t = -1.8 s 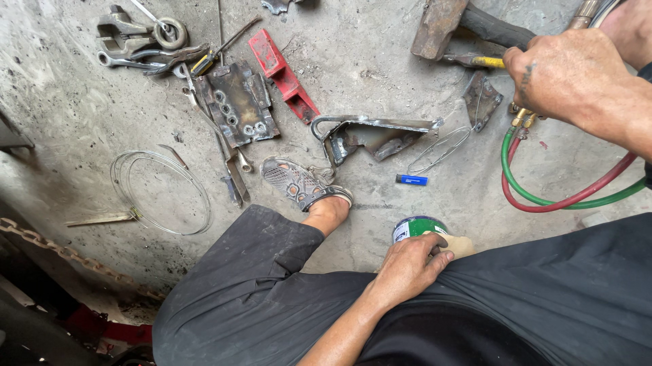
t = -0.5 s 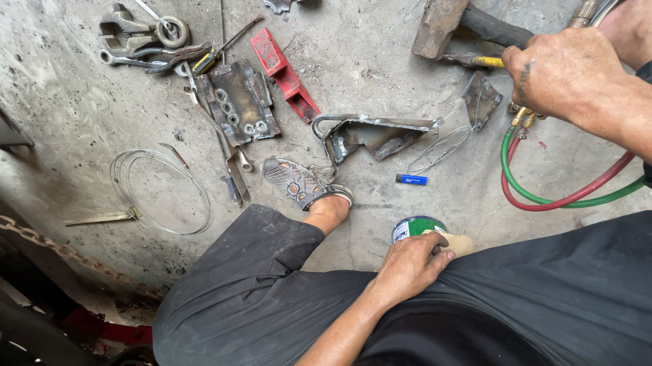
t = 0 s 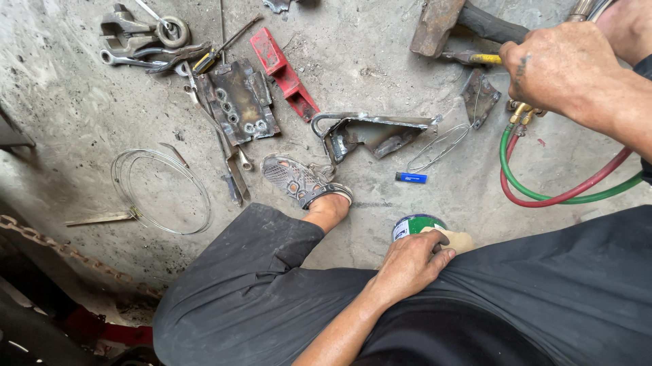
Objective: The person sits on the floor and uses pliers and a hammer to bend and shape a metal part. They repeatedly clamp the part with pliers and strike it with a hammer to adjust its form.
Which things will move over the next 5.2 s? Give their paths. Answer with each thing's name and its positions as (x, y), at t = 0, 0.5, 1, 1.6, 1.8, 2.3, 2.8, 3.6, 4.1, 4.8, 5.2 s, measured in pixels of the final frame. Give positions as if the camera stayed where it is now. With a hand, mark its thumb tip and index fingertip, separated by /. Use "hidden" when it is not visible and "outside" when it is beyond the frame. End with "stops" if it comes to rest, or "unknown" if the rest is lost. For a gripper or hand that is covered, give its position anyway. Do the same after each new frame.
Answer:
welded metal bracket: (373, 134) (373, 134) (373, 134) (373, 134) (373, 134) (385, 113) (348, 135) (363, 53) (348, 51) (385, 88) (347, 122)
locking pliers: (324, 172) (324, 172) (315, 163) (305, 154) (306, 154) (320, 153) (289, 172) (320, 151) (315, 148) (322, 132) (325, 138)
small yellow-handled hammer: (485, 59) (477, 61) (493, 86) (503, 85) (510, 79) (495, 80) (427, 109) (368, 166) stops
short rusty sledgehammer: (456, 20) (456, 20) (456, 20) (456, 20) (456, 20) (456, 20) (456, 20) (468, 10) (430, 39) (404, 116) hidden
left hand: (455, 253)/(446, 243) (449, 250)/(436, 239) (383, 243)/(357, 229) (315, 167)/(295, 147) (310, 167)/(293, 145) (325, 168)/(311, 159) (292, 200)/(274, 186) (327, 184)/(317, 175) (324, 176)/(311, 172) (316, 157)/(309, 142) (326, 159)/(326, 143)
right hand: (523, 82)/(520, 62) (491, 87)/(502, 68) (509, 90)/(515, 66) (510, 105)/(521, 83) (522, 105)/(528, 86) (502, 100)/(509, 81) (457, 125)/(454, 118) (497, 42)/outside (419, 93)/(442, 74) (407, 159)/(418, 145) (315, 173)/(321, 154)

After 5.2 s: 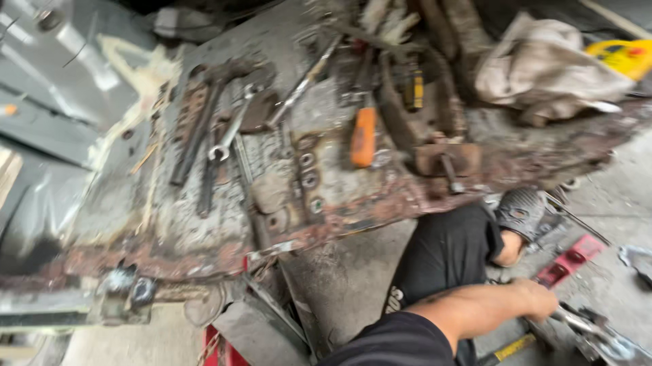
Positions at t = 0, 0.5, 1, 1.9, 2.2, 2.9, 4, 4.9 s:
welded metal bracket: (616, 344) hidden hidden hidden hidden outside outside outside
locking pliers: (570, 318) hidden hidden hidden hidden (555, 304) outside (578, 292)
dark ball-peen hammer: (204, 117) (204, 117) (204, 117) (264, 98) (341, 119) outside outside outside
left hand: (542, 318)/(547, 315) (556, 316)/(566, 310) (569, 358)/(579, 348) (585, 348)/(612, 330) (572, 342)/(599, 331) (526, 300)/(526, 290) (632, 237)/(635, 233) (556, 277)/(550, 267)
right hand: (517, 306)/(530, 310) (441, 212)/(443, 187) (186, 200)/(182, 165) (296, 140)/(316, 149) (332, 183)/(340, 174) outside outside outside

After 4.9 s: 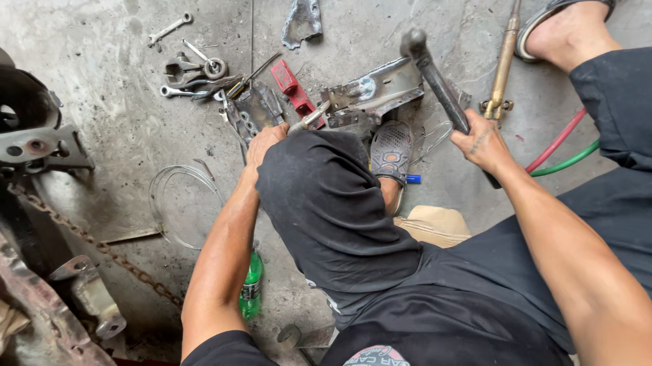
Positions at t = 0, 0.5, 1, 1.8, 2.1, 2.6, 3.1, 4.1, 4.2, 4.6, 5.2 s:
locking pliers: (309, 120) (308, 120) (309, 118) (319, 118) (321, 122) (322, 118) (323, 118) (328, 124) stops
dark ball-peen hammer: (444, 96) (465, 95) (440, 101) (438, 95) (447, 75) (446, 98) (441, 105) (444, 105) (449, 96) (437, 96) (500, 38)
left hand: (294, 139)/(286, 137) (294, 141)/(286, 136) (297, 140)/(291, 136) (309, 150)/(298, 138) (311, 155)/(300, 141) (321, 165)/(314, 142) (327, 186)/(323, 159) (335, 183)/(333, 157) (338, 186)/(336, 159) (343, 181)/(341, 157) (340, 176)/(335, 150)
right hand: (454, 133)/(460, 126) (470, 139)/(477, 135) (455, 137)/(461, 131) (456, 128)/(464, 122) (457, 120)/(466, 114) (467, 134)/(474, 127) (456, 144)/(465, 132) (459, 145)/(464, 141) (463, 139)/(470, 136) (459, 131)/(467, 124) (487, 80)/(505, 44)

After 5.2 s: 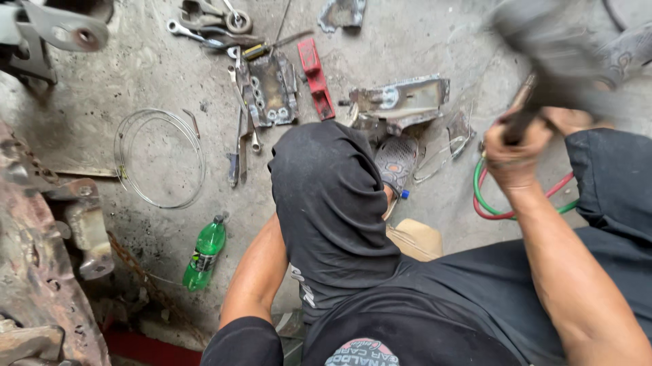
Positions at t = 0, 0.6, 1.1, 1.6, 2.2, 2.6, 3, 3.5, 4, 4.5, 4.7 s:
dark ball-peen hammer: (535, 91) (478, 100) (454, 120) (501, 98) (477, 97) (480, 92) (505, 91) (489, 96) (439, 119) (452, 111) (440, 121)
right hand: (504, 124)/(530, 97) (480, 155)/(485, 147) (464, 161)/(473, 154) (484, 127)/(492, 124) (479, 153)/(484, 145) (480, 150)/(484, 143) (486, 131)/(497, 125) (481, 147)/(487, 139) (460, 151)/(469, 141) (470, 146)/(476, 137) (464, 138)/(471, 129)

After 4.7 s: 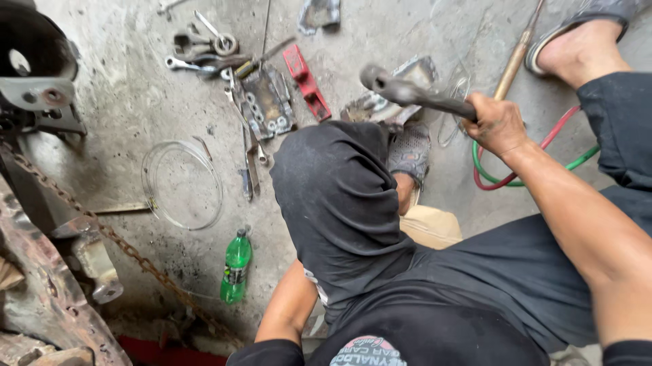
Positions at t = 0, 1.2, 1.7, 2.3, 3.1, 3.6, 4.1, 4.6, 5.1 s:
welded metal bracket: hidden (418, 86) (406, 107) (406, 110) (412, 112) (411, 108) (403, 112) (391, 90) (378, 60)
dark ball-peen hammer: (433, 100) (454, 112) (456, 92) (447, 100) (447, 104) (446, 106) (439, 99) (472, 56) (494, 90)
right hand: (462, 112)/(467, 101) (469, 127)/(478, 112) (485, 129)/(492, 120) (474, 132)/(477, 117) (473, 124)/(479, 112) (473, 127)/(477, 114) (467, 122)/(473, 112) (482, 102)/(491, 91) (474, 123)/(477, 113)

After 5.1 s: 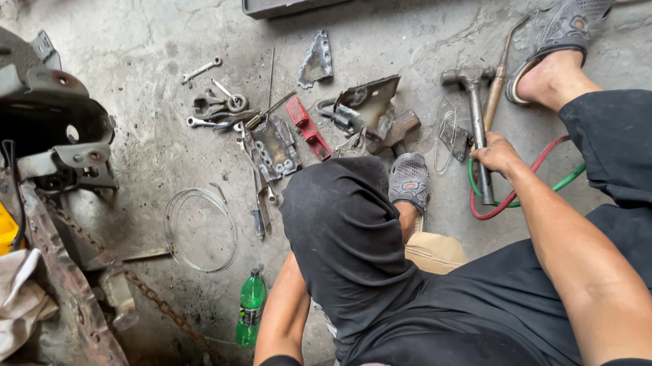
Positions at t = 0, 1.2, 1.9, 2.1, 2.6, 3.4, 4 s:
welded metal bracket: (365, 105) outside (304, 56) (312, 64) (336, 67) (374, 142) (379, 151)
locking pliers: (348, 146) (331, 87) (405, 190) (412, 153) (403, 160) (435, 177) (444, 173)
dark ball-peen hammer: (477, 120) (458, 124) stops
left hand: (341, 222)/(341, 211) (329, 140)/(316, 128) (424, 276)/(430, 223) (441, 227)/(437, 201) (416, 199)/(398, 184) (472, 194)/(478, 197) (475, 210)/(480, 202)
right hand: (464, 150)/(467, 141) (320, 154)/(309, 130) (429, 251)/(372, 205) (425, 207)/(389, 170) (386, 175)/(381, 178) (420, 181)/(428, 189) (459, 186)/(461, 178)

